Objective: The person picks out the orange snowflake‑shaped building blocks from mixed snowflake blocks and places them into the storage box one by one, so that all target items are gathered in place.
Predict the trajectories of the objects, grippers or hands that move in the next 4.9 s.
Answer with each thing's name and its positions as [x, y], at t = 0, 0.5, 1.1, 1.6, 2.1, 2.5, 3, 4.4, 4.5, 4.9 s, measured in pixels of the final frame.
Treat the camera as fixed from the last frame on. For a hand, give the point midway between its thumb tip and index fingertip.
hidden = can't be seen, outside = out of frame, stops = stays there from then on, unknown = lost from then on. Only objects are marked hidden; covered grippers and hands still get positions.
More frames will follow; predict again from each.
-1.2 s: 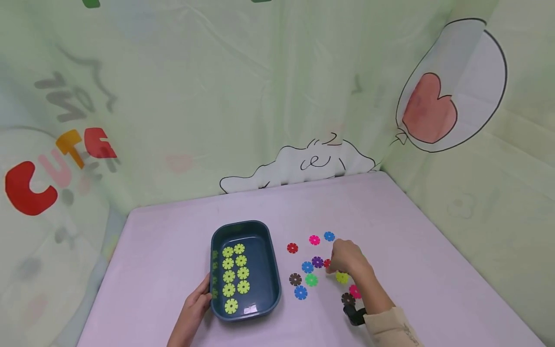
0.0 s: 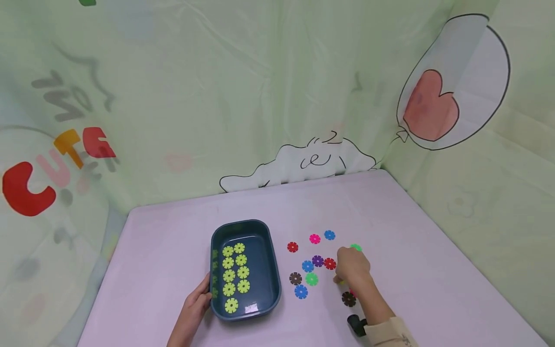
yellow snowflake block: [342, 280] [341, 277] [335, 269] [316, 253] [294, 245] [281, 248] [255, 264] [246, 294] stops
right hand: [351, 272] [354, 263] [347, 258] [326, 246] [306, 236] [291, 239] [264, 256] [250, 287] stops

